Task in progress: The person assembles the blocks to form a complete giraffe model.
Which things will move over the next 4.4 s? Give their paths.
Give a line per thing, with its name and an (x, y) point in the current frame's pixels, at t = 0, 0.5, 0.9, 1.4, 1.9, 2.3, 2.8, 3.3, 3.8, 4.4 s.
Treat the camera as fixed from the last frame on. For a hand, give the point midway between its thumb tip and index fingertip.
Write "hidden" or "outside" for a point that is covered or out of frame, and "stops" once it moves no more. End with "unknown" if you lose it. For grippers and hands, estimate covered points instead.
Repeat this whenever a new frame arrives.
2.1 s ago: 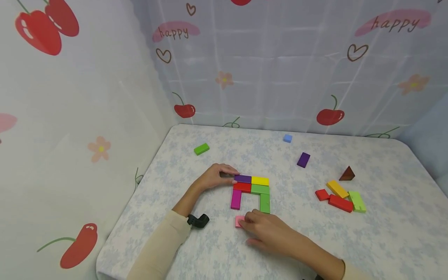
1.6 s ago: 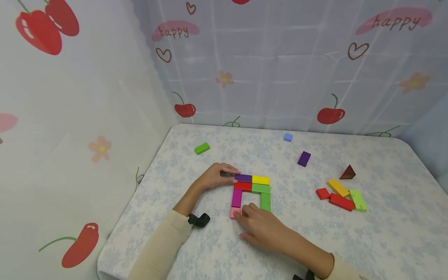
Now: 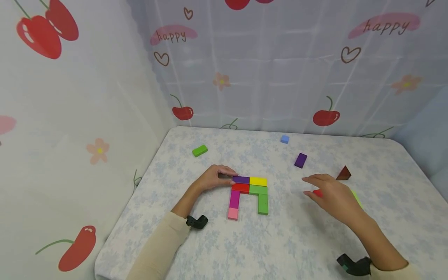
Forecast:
small red square block: (318, 193) (319, 194) (319, 195) (315, 193) (299, 199) (286, 213) (274, 229) (274, 230) (269, 226) (263, 220)
right hand: (306, 188) (320, 198) (320, 198) (317, 196) (302, 203) (290, 218) (277, 231) (281, 237) (275, 240) (270, 232)

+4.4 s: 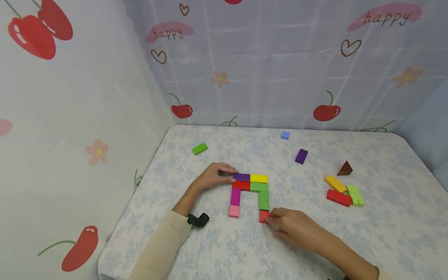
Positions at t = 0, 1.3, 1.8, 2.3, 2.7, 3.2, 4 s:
long red rectangular block: (339, 198) hidden (338, 198) (337, 197) (334, 199) (329, 204) (295, 184)
right hand: (271, 230) (315, 199) (339, 202) (339, 202) (335, 203) (327, 205) (297, 186)

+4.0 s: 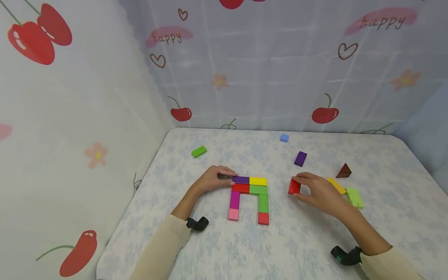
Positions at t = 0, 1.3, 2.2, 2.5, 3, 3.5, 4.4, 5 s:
long red rectangular block: (295, 186) (280, 181) (273, 180) stops
right hand: (296, 188) (283, 178) (277, 178) (277, 179) (283, 173) (318, 165) (339, 191) (329, 189)

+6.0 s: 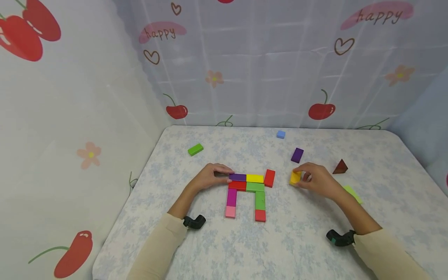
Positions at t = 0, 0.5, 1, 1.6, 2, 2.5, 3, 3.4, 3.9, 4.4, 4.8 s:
orange-yellow rectangular block: (295, 178) (295, 178) (290, 173) (282, 165) (278, 163) (276, 163) stops
right hand: (297, 178) (300, 174) (293, 170) (286, 163) (282, 162) (281, 161) (279, 162) (278, 162) (278, 162) (280, 159) (289, 153)

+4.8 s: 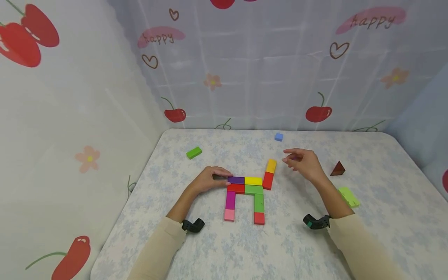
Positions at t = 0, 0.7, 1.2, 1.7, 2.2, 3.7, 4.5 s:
pale lime green rectangular block: (349, 197) (349, 197) (349, 197) (345, 197) (339, 197) (296, 162) (281, 154)
right hand: (286, 156) (330, 173) (350, 191) (346, 199) (342, 197) (299, 165) (283, 154)

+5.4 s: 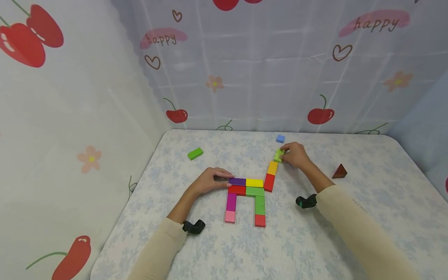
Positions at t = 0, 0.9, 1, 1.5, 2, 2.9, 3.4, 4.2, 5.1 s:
dark purple rectangular block: (296, 159) (296, 159) (296, 159) (296, 159) (296, 160) (288, 149) (284, 148) stops
right hand: (282, 153) (278, 155) (279, 156) (292, 149) (302, 161) (293, 152) (289, 149) (279, 148) (290, 142)

